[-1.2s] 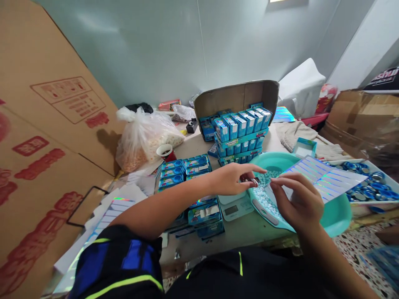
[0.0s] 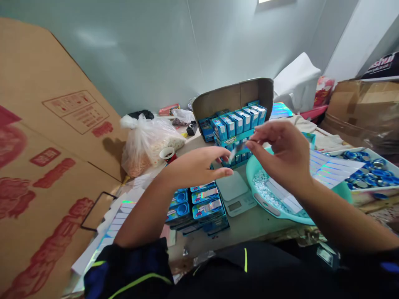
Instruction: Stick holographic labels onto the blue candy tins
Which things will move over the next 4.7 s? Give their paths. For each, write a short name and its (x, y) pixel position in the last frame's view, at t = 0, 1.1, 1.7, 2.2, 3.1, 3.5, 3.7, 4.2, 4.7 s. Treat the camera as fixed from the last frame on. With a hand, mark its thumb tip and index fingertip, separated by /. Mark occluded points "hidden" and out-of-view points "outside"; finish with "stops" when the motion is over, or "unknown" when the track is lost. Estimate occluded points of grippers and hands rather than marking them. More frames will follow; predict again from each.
holographic label strip: (239, 149) (205, 156) (206, 156) (205, 158) stops
left hand: (233, 172)/(232, 162) (204, 156)/(202, 149) (202, 157)/(200, 158) (200, 160)/(198, 155) (195, 160)/(198, 155) (196, 157)/(197, 153) (200, 156)/(198, 153) stops
right hand: (252, 142)/(255, 133) (211, 153)/(214, 153) (212, 155)/(214, 155) (211, 158)/(213, 158) (208, 159)/(213, 154) stops

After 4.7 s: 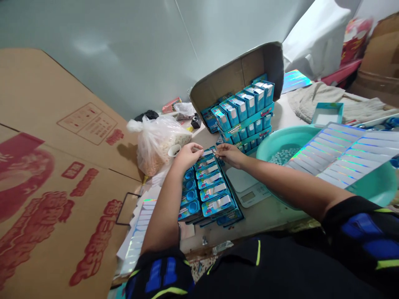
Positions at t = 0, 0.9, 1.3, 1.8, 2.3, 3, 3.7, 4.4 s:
right hand: (212, 153)/(218, 148) (212, 152)/(217, 147) (213, 152)/(217, 148) (213, 152)/(217, 147) (213, 152)/(216, 148) (212, 155)/(213, 150) (219, 150)/(215, 148) (217, 146)/(215, 149)

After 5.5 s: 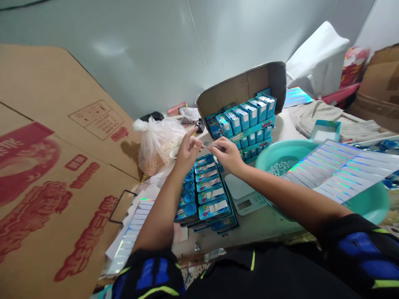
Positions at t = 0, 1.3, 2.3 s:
holographic label strip: (208, 146) (211, 154) (211, 158)
left hand: (202, 142)/(202, 132) (210, 158)/(206, 160) (206, 161)/(202, 165)
right hand: (208, 146)/(208, 150) (211, 149)/(211, 149) (217, 155)/(213, 151)

